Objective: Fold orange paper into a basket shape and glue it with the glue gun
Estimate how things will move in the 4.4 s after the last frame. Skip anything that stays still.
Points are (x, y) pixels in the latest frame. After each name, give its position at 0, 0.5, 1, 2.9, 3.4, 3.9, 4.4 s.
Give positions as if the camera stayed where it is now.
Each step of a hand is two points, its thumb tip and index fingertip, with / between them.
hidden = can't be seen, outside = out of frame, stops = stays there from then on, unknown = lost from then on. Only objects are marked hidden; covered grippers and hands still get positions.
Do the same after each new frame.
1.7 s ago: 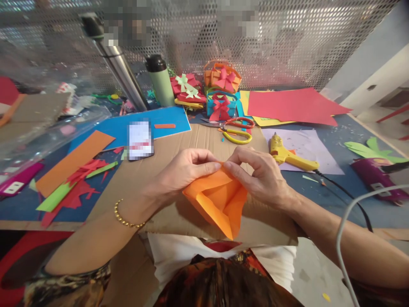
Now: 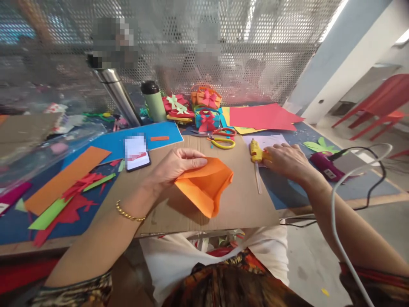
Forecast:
yellow glue gun: (260, 154) (263, 147) (245, 131) (264, 157) (265, 166) stops
right hand: (264, 160)/(269, 161) (265, 155)/(263, 151) (246, 141)/(243, 140) (253, 166)/(261, 170) (256, 167)/(258, 172) (262, 166)/(261, 171) (259, 168)/(259, 171)

